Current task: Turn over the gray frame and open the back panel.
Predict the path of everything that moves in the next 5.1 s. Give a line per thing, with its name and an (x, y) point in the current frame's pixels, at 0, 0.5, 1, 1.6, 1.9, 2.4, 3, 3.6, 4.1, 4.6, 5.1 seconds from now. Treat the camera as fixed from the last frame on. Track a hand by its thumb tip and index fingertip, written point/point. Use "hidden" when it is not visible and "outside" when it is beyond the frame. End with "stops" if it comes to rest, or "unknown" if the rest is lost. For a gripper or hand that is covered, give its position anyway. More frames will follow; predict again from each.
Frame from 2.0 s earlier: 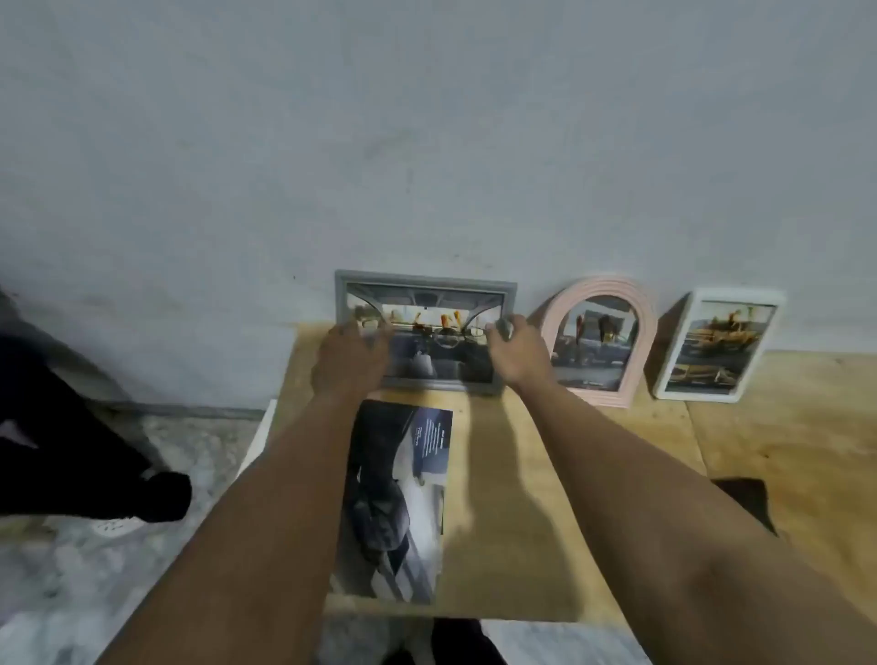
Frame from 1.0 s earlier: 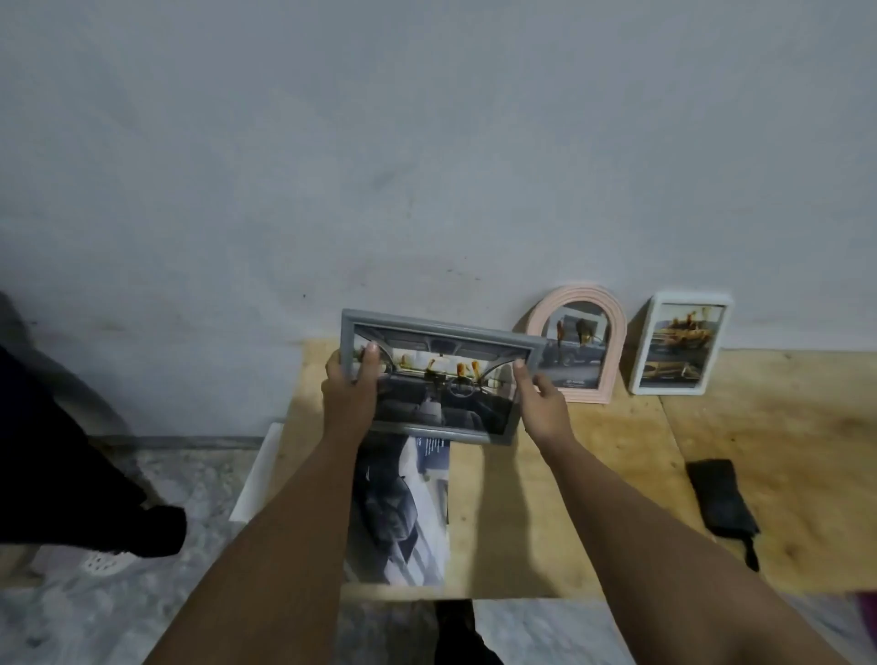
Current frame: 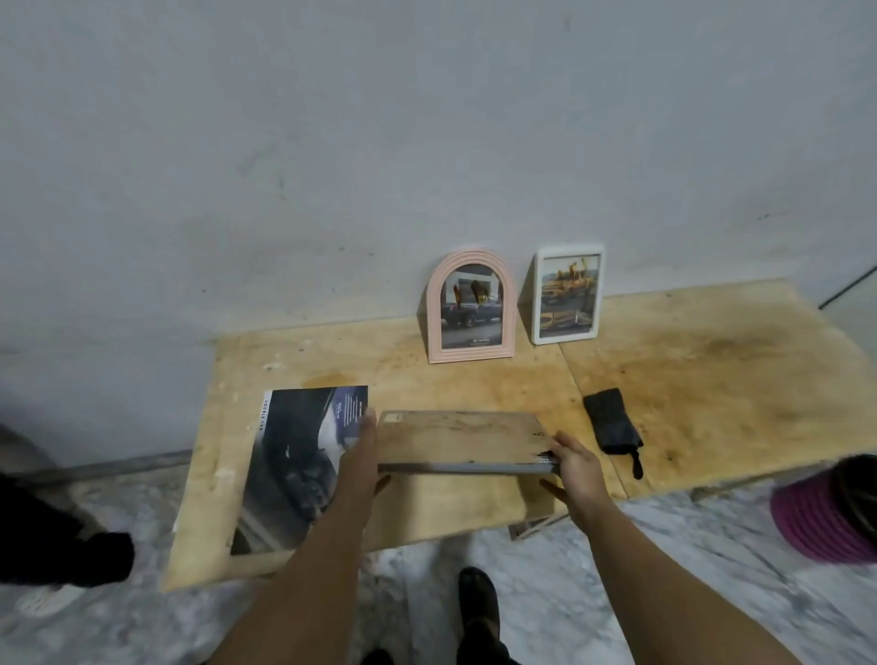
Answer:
left hand: (375, 407)/(393, 439) (414, 459)/(402, 469) (425, 470)/(413, 473) (422, 475)/(417, 484) (422, 475)/(418, 486) (422, 473)/(417, 487) (425, 479)/(414, 494) (426, 479)/(413, 491) (426, 478)/(410, 491) (424, 480)/(409, 488) (430, 475)/(412, 486)
right hand: (552, 447)/(555, 439) (547, 448)/(550, 449) (556, 448)/(556, 455) (552, 445)/(550, 459) (565, 455)/(556, 460) (550, 446)/(551, 457) (556, 449)/(546, 449) (545, 451)/(549, 443) (549, 451)/(553, 446) stops

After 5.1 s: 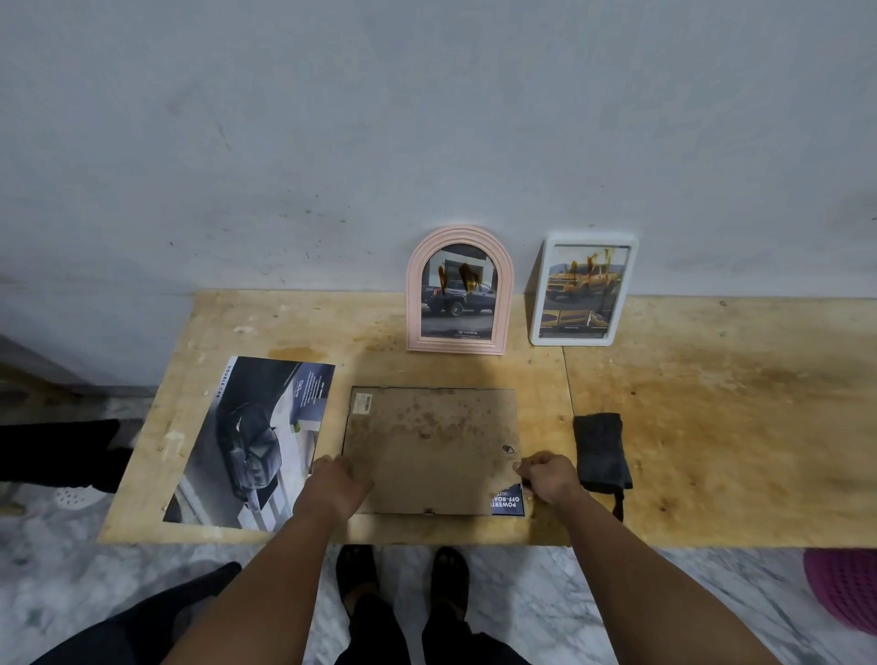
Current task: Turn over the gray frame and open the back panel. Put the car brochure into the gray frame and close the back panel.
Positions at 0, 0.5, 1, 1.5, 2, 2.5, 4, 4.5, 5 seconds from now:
brown back panel: (432, 451) (435, 451) (435, 455) (459, 453) (585, 435) (634, 421) (632, 413) stops
dark purple car brochure with white strip: hidden hidden hidden (430, 452) (430, 452) (430, 452) (456, 442) (401, 405) (230, 418)
left hand: (369, 480)/(351, 486) (362, 478)/(353, 490) (360, 476)/(347, 492) (361, 479)/(359, 487) (375, 477)/(364, 487) (368, 482)/(363, 490) (376, 469)/(352, 476) (309, 434)/(313, 427) (113, 504)/(146, 477)
right hand: (517, 468)/(524, 476) (520, 472)/(526, 479) (507, 467)/(523, 479) (538, 462)/(546, 479) (684, 431)/(686, 433) (691, 418)/(724, 414) (506, 444)/(510, 404) (463, 381)/(470, 356) (307, 341)/(289, 347)

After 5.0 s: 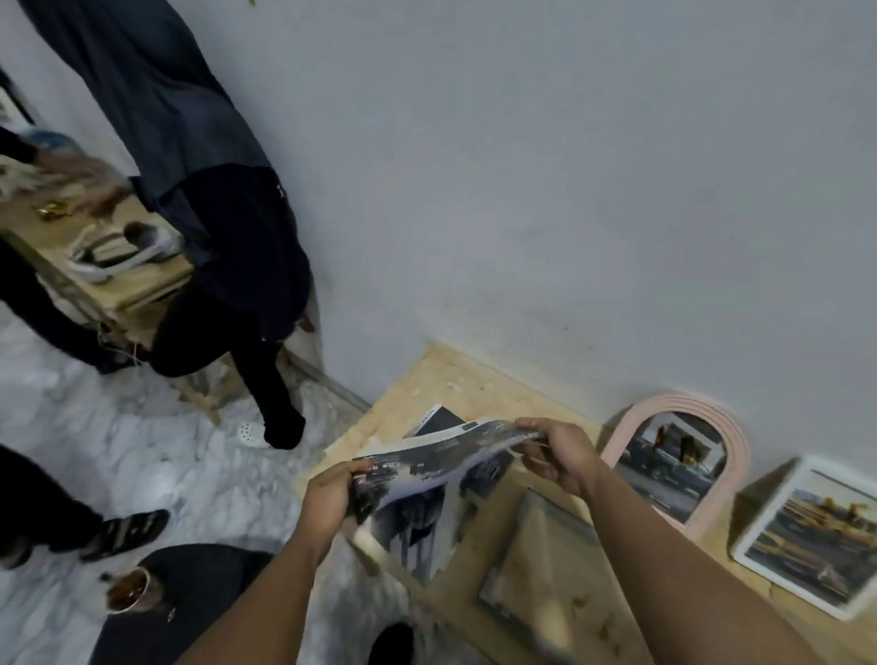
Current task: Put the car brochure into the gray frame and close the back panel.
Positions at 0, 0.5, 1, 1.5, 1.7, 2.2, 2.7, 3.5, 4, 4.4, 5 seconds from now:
dark purple car brochure with white strip: (441, 459) (386, 451) (374, 456) stops
gray Hilux car brochure: (418, 521) (418, 521) (418, 521) (423, 486) (423, 483) (473, 494) (577, 579) (608, 600) (611, 597) (615, 597) (632, 602)
left hand: (347, 476)/(375, 470) (321, 477)/(313, 450) (347, 495)/(342, 470) (370, 502)/(357, 471) (371, 500)/(357, 469) (384, 500)/(370, 473) (502, 544)/(503, 539) (531, 561)/(521, 529) (529, 611)/(530, 529) (527, 598)/(530, 541) (531, 591)/(528, 533)
right hand: (532, 434)/(515, 431) (457, 430)/(449, 425) (444, 436)/(463, 411) (452, 479)/(484, 429) (463, 478)/(480, 435) (533, 496)/(541, 485) (619, 619)/(649, 632) outside outside/(648, 620) outside/(646, 620) (747, 657)/(757, 634)

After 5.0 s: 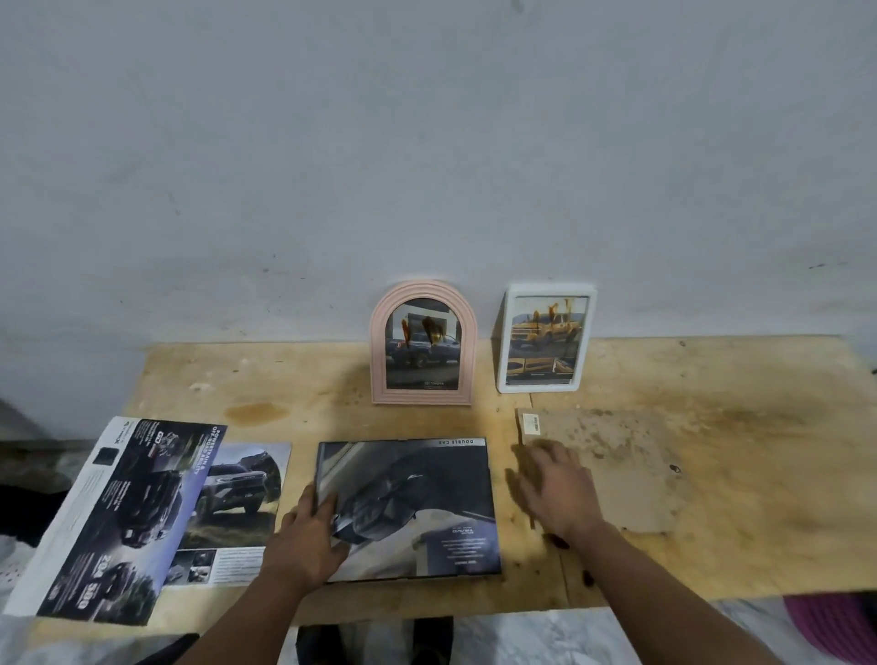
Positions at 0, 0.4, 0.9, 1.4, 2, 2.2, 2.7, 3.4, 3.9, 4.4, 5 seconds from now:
gray picture frame: (406, 509) (406, 509) (406, 509) (406, 509) (430, 499) (432, 498) (425, 498) (427, 494) stops
brown back panel: (604, 469) (604, 471) (606, 470) (613, 461) (480, 482) (456, 482) (434, 496) stops
left hand: (350, 540)/(333, 487) (358, 537)/(336, 488) (352, 521)/(326, 505) (353, 515)/(336, 523) (342, 501)/(353, 514) (336, 497)/(352, 528) (343, 496)/(334, 541) (350, 500)/(355, 509) (360, 523)/(351, 510) (383, 504)/(363, 453) (396, 512)/(402, 453)
right hand: (516, 473)/(521, 447) (604, 458)/(670, 468) (612, 476)/(690, 498) (690, 495)/(713, 482) (561, 502)/(576, 482) (528, 511)/(547, 489) (506, 525)/(530, 502) (498, 524)/(523, 499) (491, 514)/(516, 483) (447, 497)/(476, 444) (450, 502)/(453, 434)

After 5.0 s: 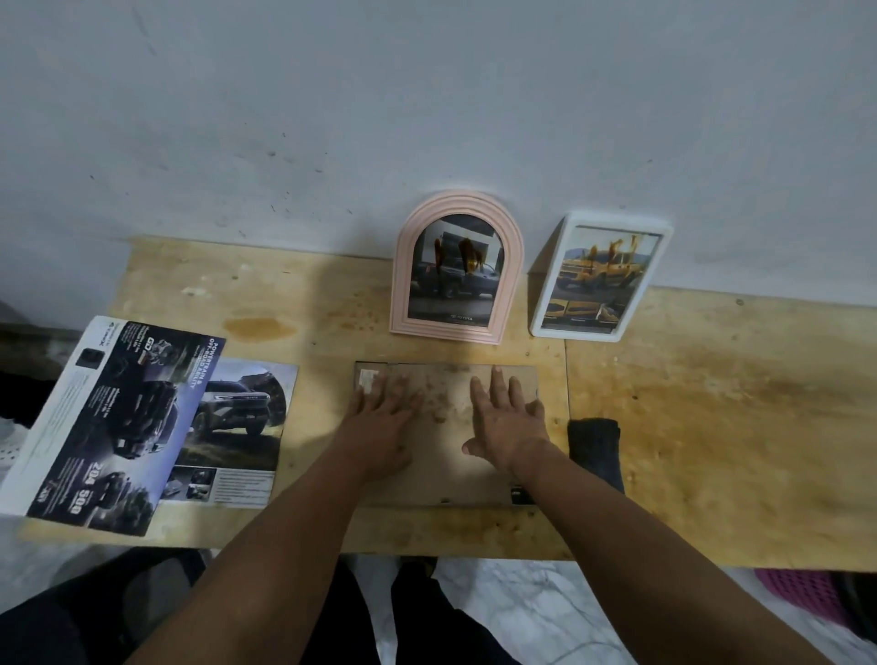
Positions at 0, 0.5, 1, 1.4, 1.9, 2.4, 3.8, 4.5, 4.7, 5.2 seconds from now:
gray picture frame: (444, 433) (444, 433) (444, 433) (444, 433) (444, 433) (444, 433) (445, 432) (448, 432) (450, 429) (459, 417)
left hand: (408, 451)/(419, 390) (420, 445)/(420, 383) (420, 444)/(420, 383) (420, 445)/(420, 383) (417, 447)/(419, 385) (398, 449)/(398, 398) (353, 487)/(355, 443) (369, 482)/(348, 438) (325, 456)/(349, 438) (340, 364)/(347, 376)
right hand: (467, 447)/(477, 376) (461, 457)/(474, 376) (463, 454)/(450, 378) (448, 452)/(455, 377) (464, 444)/(484, 378) (488, 464)/(504, 403) (531, 496)/(523, 449) (536, 468)/(535, 447) (560, 450)/(539, 430) (578, 387)/(563, 392)

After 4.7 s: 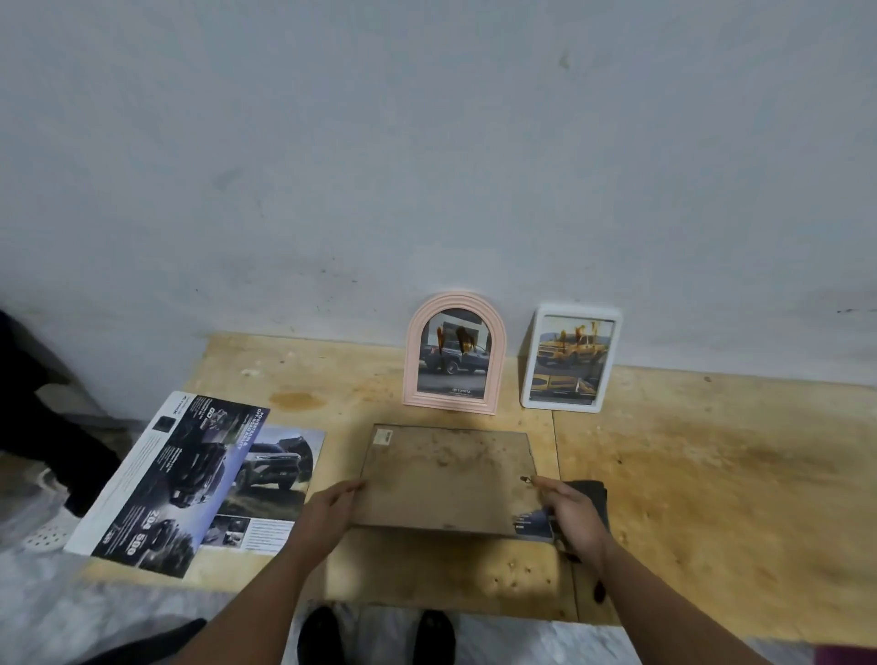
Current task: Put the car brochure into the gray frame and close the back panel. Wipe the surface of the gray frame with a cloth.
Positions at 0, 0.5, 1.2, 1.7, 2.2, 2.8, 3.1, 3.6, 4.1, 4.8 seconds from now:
gray picture frame: (451, 481) (456, 463) (439, 486) (428, 499) stops
gray Hilux car brochure: hidden (456, 461) (439, 485) (428, 497) stops
black cloth: (589, 510) (589, 510) (582, 525) (584, 521) (575, 502) (475, 512) (434, 533) (402, 468) (373, 513) (368, 524)
left hand: (345, 499)/(365, 485) (362, 411)/(367, 422) (345, 476)/(364, 487) (355, 498)/(343, 492) (352, 531)/(337, 511) (339, 540)/(324, 505) (349, 556)/(331, 481) (356, 553)/(336, 483) stops
right hand: (546, 498)/(527, 481) (546, 429)/(540, 440) (567, 461)/(562, 472) (575, 519)/(603, 515) (575, 509)/(573, 518) (459, 534)/(448, 522) (418, 514)/(404, 532) (366, 444)/(377, 451) (356, 524)/(363, 515) (350, 528)/(347, 521)

